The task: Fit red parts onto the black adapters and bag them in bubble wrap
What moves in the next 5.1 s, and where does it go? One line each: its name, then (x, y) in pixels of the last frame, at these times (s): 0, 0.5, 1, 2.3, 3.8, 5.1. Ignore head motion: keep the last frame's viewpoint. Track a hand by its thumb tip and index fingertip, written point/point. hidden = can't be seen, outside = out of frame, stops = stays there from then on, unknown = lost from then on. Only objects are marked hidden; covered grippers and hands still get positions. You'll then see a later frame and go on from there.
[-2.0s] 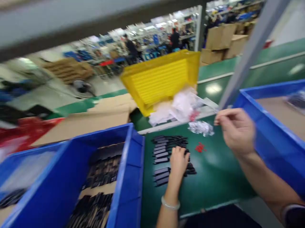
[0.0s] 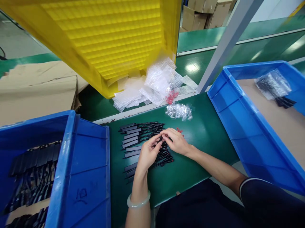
left hand: (163, 142)/(163, 134) (164, 141)/(163, 136) (161, 142)/(161, 139) (161, 140)/(161, 137) (160, 135)/(161, 134) (162, 137)/(165, 134)
right hand: (164, 137)/(160, 136) (165, 137)/(160, 135) (173, 127)/(170, 124) (164, 135)/(162, 136) (180, 124)/(180, 125) (167, 133)/(165, 134)

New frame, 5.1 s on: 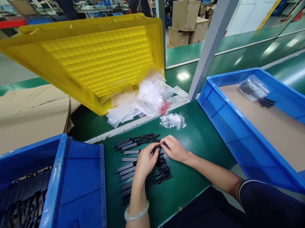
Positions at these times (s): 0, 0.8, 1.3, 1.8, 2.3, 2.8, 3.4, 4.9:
left hand: (158, 149)/(161, 145) (158, 148)/(158, 147) (157, 138)/(157, 135) (161, 140)/(163, 137) (161, 139)/(163, 138) (160, 141)/(161, 142) (160, 143)/(162, 137) (156, 140)/(158, 141)
right hand: (162, 144)/(161, 146) (175, 137)/(175, 138) (173, 135)/(171, 138) (165, 136)/(163, 136) (165, 137)/(163, 137) (170, 134)/(169, 135) (162, 143)/(164, 140) (176, 138)/(175, 141)

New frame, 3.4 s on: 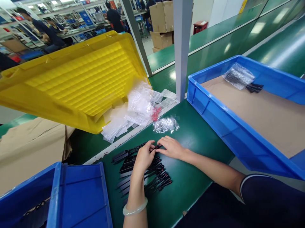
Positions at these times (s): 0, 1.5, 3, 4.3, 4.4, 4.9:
left hand: (155, 150)/(157, 143) (150, 148)/(152, 149) (140, 151)/(143, 149) (135, 146)/(138, 141) (135, 146)/(138, 141) (133, 146)/(134, 142)
right hand: (157, 150)/(158, 147) (171, 142)/(171, 145) (137, 141)/(139, 142) (139, 140)/(136, 141) (138, 141)/(136, 143) (148, 135)/(146, 136)

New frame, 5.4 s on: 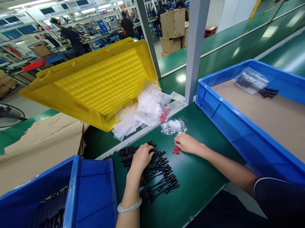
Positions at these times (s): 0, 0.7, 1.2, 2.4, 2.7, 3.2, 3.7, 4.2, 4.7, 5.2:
left hand: (152, 152)/(154, 151) (154, 148)/(154, 147) (153, 147)/(155, 145) (150, 189)/(133, 177) (153, 186)/(136, 174) (159, 161)/(161, 159) (154, 156)/(154, 154) (159, 159)/(161, 158) (161, 161)/(162, 160) (160, 161)/(163, 156)
right hand: (177, 144)/(177, 146) (160, 141)/(159, 143) (155, 143)/(153, 143) (183, 136)/(181, 136) (173, 153)/(172, 154) (168, 149)/(167, 150) (175, 143)/(175, 145) (174, 148)/(175, 150) (166, 149)/(165, 151) (163, 156)/(159, 156)

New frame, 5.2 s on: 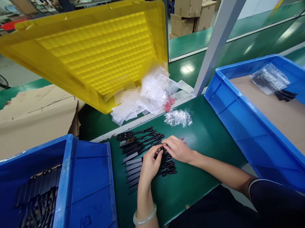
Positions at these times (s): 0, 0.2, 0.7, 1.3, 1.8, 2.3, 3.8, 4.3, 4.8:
left hand: (162, 151)/(165, 146) (162, 151)/(164, 147) (160, 149)/(158, 149) (140, 152)/(142, 149) (143, 150)/(145, 149) (149, 149)/(148, 145) unknown
right hand: (165, 146)/(162, 146) (166, 148)/(161, 148) (166, 149)/(161, 147) (170, 149)/(168, 149) (170, 156)/(167, 154) (169, 151)/(163, 139) (173, 141)/(168, 138) (174, 140)/(169, 138) (172, 145)/(167, 142)

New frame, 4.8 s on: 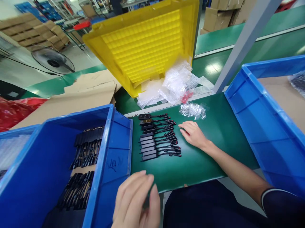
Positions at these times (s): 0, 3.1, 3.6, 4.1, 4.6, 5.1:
black adapter with glossy face and cable: hidden hidden (172, 175) (166, 171) (168, 174) (153, 170)
right hand: (181, 130)/(177, 127) (191, 171)/(184, 171) (184, 168)/(176, 168) (175, 176)/(169, 176) (169, 164)/(169, 166) (185, 148)/(182, 153)

